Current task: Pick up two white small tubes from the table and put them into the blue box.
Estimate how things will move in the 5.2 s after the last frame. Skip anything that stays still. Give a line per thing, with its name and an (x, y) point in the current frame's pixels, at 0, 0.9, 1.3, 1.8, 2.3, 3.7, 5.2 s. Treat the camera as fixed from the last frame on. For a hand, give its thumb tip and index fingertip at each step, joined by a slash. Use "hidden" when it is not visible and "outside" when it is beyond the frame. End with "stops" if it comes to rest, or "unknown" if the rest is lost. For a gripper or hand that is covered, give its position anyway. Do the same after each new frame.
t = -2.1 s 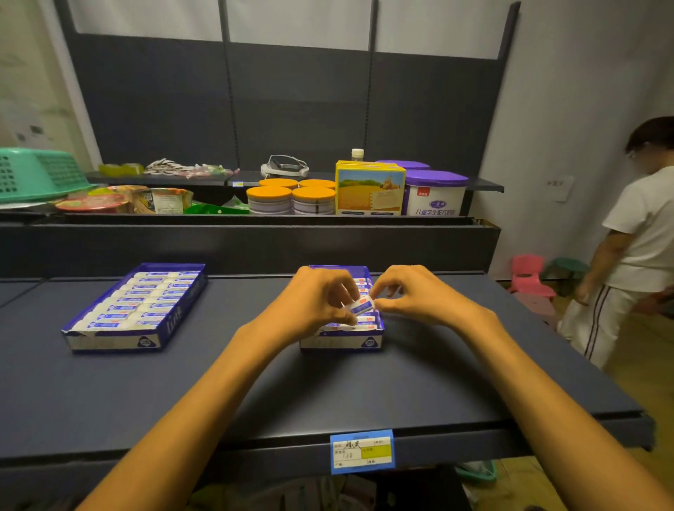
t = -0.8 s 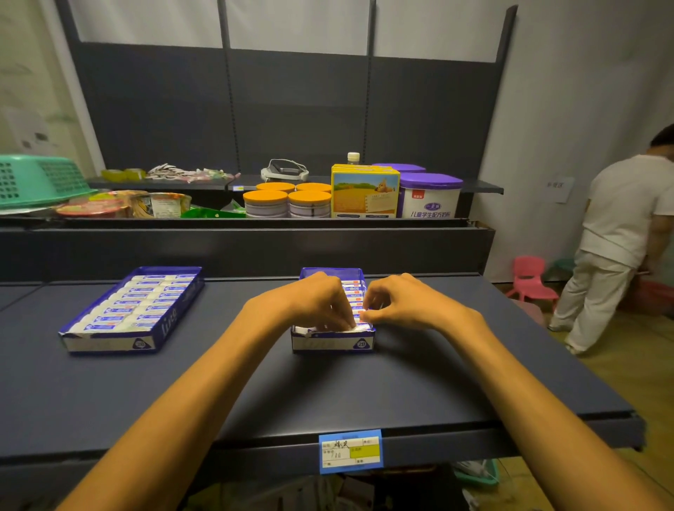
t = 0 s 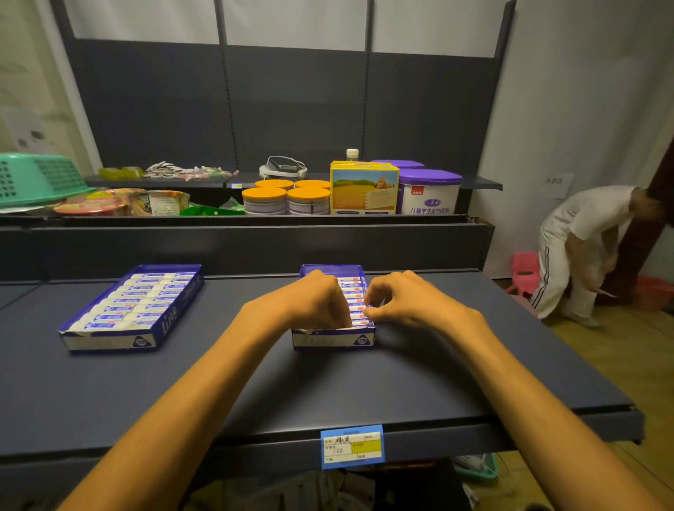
left hand: (340, 321)/(349, 317) (310, 300)/(306, 275) (186, 333)/(182, 293) outside outside outside outside
right hand: (359, 312)/(364, 302) (348, 303)/(348, 277) (245, 325)/(243, 290) outside outside outside outside

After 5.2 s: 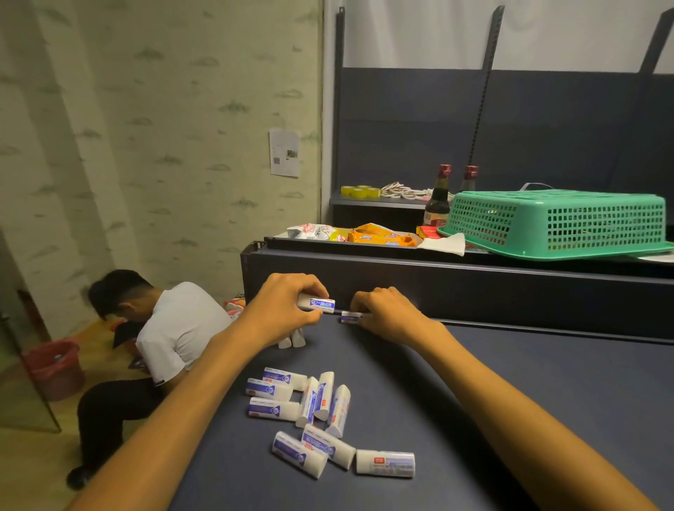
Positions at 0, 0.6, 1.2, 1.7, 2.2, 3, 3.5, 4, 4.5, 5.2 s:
small white tube with blue label: (317, 303) (327, 322) (596, 408) outside outside outside outside outside outside outside
small white tube with blue label: (353, 317) (399, 320) outside outside outside outside outside outside outside outside
left hand: (320, 314)/(328, 297) (334, 334)/(338, 314) (593, 424)/(609, 404) outside outside outside outside outside outside outside
right hand: (354, 317)/(353, 309) (394, 334)/(389, 312) outside outside outside outside outside outside outside outside

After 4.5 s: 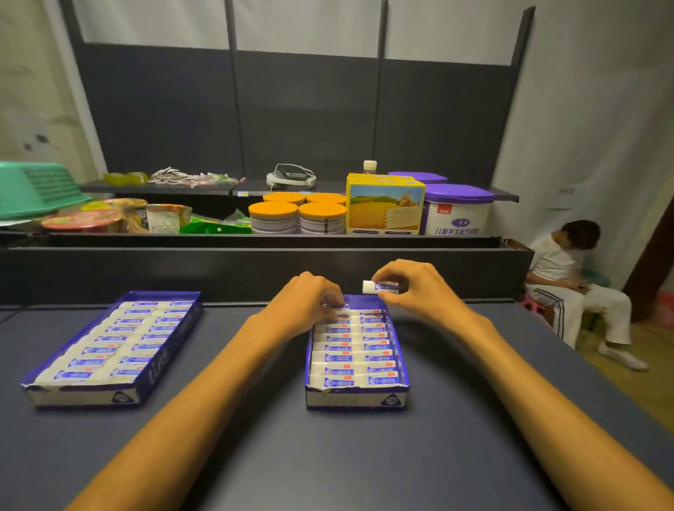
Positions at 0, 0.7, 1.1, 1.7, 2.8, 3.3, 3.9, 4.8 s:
small white tube with blue label: (380, 287) (371, 298) (367, 304) (361, 310) hidden (312, 362) hidden hidden
left hand: (338, 314)/(343, 300) (333, 312)/(338, 302) (330, 308)/(334, 294) (323, 295)/(327, 278) (219, 351)/(214, 307) outside unknown
right hand: (375, 296)/(373, 280) (366, 305)/(365, 290) (363, 308)/(359, 295) (361, 312)/(356, 300) (288, 346)/(286, 299) outside outside outside

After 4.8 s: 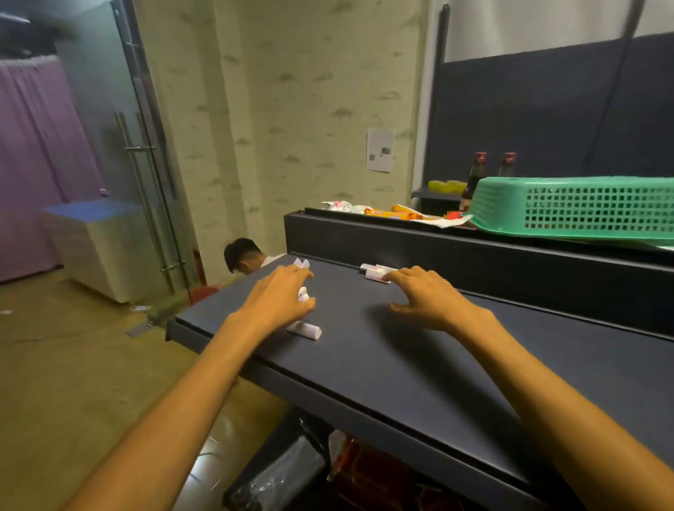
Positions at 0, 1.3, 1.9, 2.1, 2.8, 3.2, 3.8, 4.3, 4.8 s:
small white tube with blue label: (305, 264) (328, 250) (331, 257) (332, 253) (336, 258) (334, 257) (397, 284) outside hidden
small white tube with blue label: (377, 276) (377, 276) (378, 279) (379, 278) (387, 267) (388, 269) (469, 318) outside hidden
left hand: (311, 295)/(310, 270) (334, 259)/(333, 249) (334, 247)/(346, 238) (332, 252)/(342, 244) (332, 261)/(342, 251) (332, 265)/(338, 253) (390, 295)/(399, 278) outside unknown
right hand: (386, 303)/(380, 270) (386, 269)/(393, 252) (377, 280)/(384, 273) (379, 281)/(382, 274) (383, 274)/(382, 262) (375, 278)/(379, 266) (467, 333)/(466, 311) outside unknown

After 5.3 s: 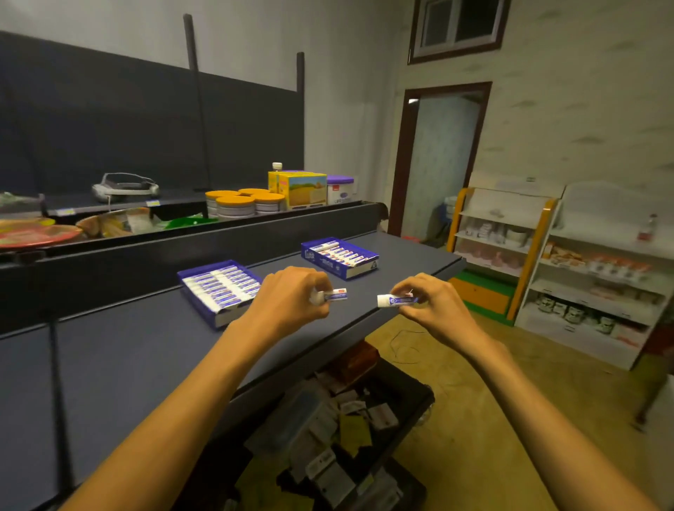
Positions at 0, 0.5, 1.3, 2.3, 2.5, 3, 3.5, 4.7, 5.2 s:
small white tube with blue label: (331, 295) (373, 250) (328, 236) (323, 248) (323, 249) (323, 249) (324, 249) hidden hidden
small white tube with blue label: (396, 300) (418, 250) (340, 233) (332, 245) (333, 247) (333, 247) hidden hidden hidden
left hand: (330, 304)/(331, 291) (371, 260)/(368, 247) (326, 245)/(320, 237) (321, 250)/(316, 245) (320, 250)/(315, 245) (320, 251)/(316, 245) (304, 248)/(287, 232) unknown
right hand: (399, 308)/(392, 294) (420, 259)/(414, 248) (340, 240)/(336, 232) (333, 246)/(325, 240) (333, 247)/(324, 240) (332, 246)/(325, 242) (326, 241)/(315, 229) unknown

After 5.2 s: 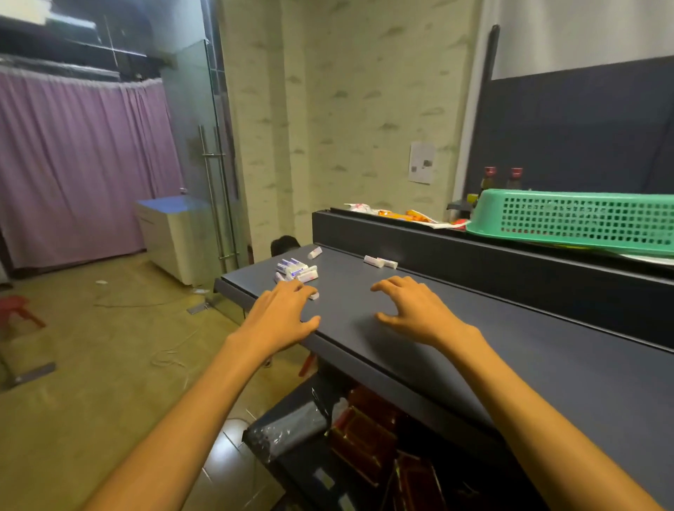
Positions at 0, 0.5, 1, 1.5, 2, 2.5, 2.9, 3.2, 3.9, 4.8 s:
small white tube with blue label: hidden (305, 270) (305, 270) (313, 255) (312, 246) (298, 246) (305, 246) (315, 245) (323, 246) (497, 369)
small white tube with blue label: (309, 276) (309, 276) (309, 276) (309, 276) (309, 276) (306, 278) (322, 273) (331, 268) (351, 258) (607, 448)
left hand: (321, 314)/(318, 285) (289, 275)/(294, 255) (306, 273)/(321, 261) (316, 272)/(325, 252) (318, 259)/(322, 245) (307, 254)/(311, 248) (313, 253)/(317, 247) (318, 252)/(327, 244) (327, 254)/(334, 246) (499, 381)/(519, 375)
right hand: (373, 312)/(370, 282) (331, 281)/(337, 260) (348, 269)/(357, 253) (356, 265)/(363, 252) (346, 267)/(353, 257) (314, 274)/(314, 271) (327, 279)/(329, 269) (335, 275)/(339, 267) (346, 260)/(356, 255) (595, 459)/(609, 433)

